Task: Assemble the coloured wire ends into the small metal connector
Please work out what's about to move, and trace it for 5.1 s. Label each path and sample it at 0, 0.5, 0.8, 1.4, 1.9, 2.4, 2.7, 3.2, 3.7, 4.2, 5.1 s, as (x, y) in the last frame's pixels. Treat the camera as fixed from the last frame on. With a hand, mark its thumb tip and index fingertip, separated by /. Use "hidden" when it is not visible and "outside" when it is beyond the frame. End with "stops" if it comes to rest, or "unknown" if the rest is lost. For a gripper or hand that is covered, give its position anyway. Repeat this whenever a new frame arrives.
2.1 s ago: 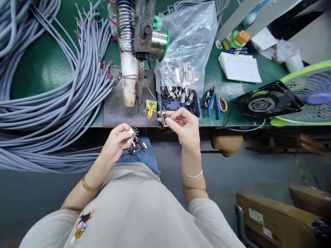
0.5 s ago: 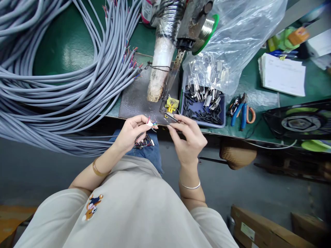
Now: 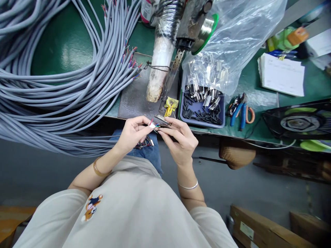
small metal connector: (162, 121) (162, 123) (168, 121) (163, 116) (162, 114) (162, 113) (163, 113) (162, 115) (162, 112) stops
grey cable with coloured wire ends: (154, 127) (154, 128) (155, 126) (156, 119) (156, 117) (157, 116) (157, 116) (156, 118) (156, 115) stops
left hand: (157, 127)/(152, 128) (159, 128)/(152, 129) (158, 127)/(152, 128) (160, 119)/(154, 123) (159, 117)/(154, 121) (161, 117)/(154, 120) (160, 117)/(153, 120) (160, 119)/(153, 122) (159, 115)/(153, 120) stops
right hand: (161, 132)/(158, 130) (161, 133)/(158, 132) (171, 129)/(171, 129) (168, 123)/(169, 128) (168, 121)/(168, 124) (167, 120)/(166, 123) (166, 120)/(166, 123) (166, 120)/(169, 124) (164, 119)/(166, 121) (163, 120)/(164, 125) (161, 118)/(163, 123)

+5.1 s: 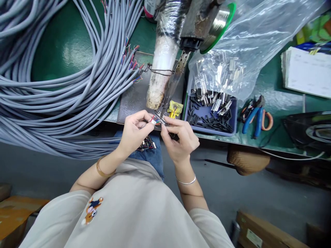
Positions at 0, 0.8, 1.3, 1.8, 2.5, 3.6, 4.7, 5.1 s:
small metal connector: (160, 119) (162, 123) (160, 126) (160, 121) (161, 117) stops
grey cable with coloured wire ends: (155, 122) (155, 128) (154, 131) (154, 125) (155, 121) stops
thin solder wire strand: (173, 106) (183, 109) (174, 111) (174, 108) stops
left hand: (157, 123)/(151, 127) (159, 130)/(152, 129) (160, 134)/(151, 132) (160, 127)/(151, 126) (158, 122)/(150, 122) (158, 121)/(150, 122) (159, 123)/(150, 124) (161, 122)/(151, 122)
right hand: (162, 125)/(163, 131) (187, 137)/(188, 133) (165, 132)/(165, 135) (164, 130)/(164, 133) (165, 126)/(165, 130) (162, 125)/(163, 126) (162, 125)/(163, 130) (161, 125)/(162, 127)

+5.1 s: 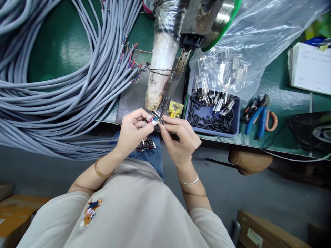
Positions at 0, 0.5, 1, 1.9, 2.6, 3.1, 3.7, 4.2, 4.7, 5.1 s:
small metal connector: (158, 117) (158, 121) (156, 125) (157, 117) (162, 127) (161, 134) (161, 130) (161, 134) (157, 127) (158, 122)
grey cable with coloured wire ends: (154, 122) (154, 125) (152, 129) (153, 120) (156, 131) (153, 135) (155, 135) (155, 136) (151, 131) (152, 126)
thin solder wire strand: (174, 108) (174, 108) (177, 109) (177, 95) (180, 97) (176, 107) (177, 112) (178, 113) (194, 119) (176, 97)
left hand: (160, 124)/(150, 123) (159, 126)/(149, 126) (157, 129)/(149, 130) (158, 122)/(151, 123) (163, 135)/(156, 135) (154, 137)/(149, 130) (158, 141)/(152, 139) (161, 144)/(152, 138) (158, 136)/(148, 133) (158, 130)/(148, 128)
right hand: (160, 126)/(161, 128) (165, 130)/(162, 130) (168, 136)/(166, 136) (162, 126)/(160, 130) (166, 129)/(167, 133) (161, 144)/(162, 149) (171, 136)/(171, 136) (175, 136)/(172, 135) (212, 144)/(215, 140) (164, 133)/(163, 135)

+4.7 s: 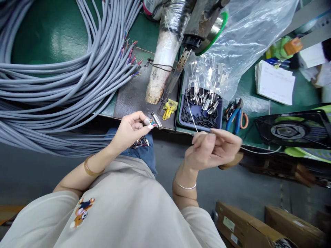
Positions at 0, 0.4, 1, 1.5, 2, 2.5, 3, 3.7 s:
small metal connector: (157, 121) (158, 115) (160, 110) (160, 111) (159, 113) (159, 113) (159, 114) (162, 122)
grey cable with coloured wire ends: (151, 124) (151, 119) (154, 114) (154, 114) (153, 116) (153, 117) (153, 116) (155, 125)
thin solder wire strand: (191, 112) (175, 92) (177, 90) (176, 89) (177, 88) (176, 88) (178, 86) (180, 91)
left hand: (158, 129)/(147, 126) (157, 123)/(147, 121) (156, 117)/(148, 115) (156, 118)/(148, 116) (155, 120)/(147, 117) (155, 120)/(148, 118) (155, 120)/(148, 117) (157, 131)/(153, 127)
right hand: (206, 134)/(208, 130) (162, 126)/(162, 128) (163, 122)/(165, 125) (163, 121)/(164, 124) (162, 124)/(162, 129) (162, 122)/(161, 126) stops

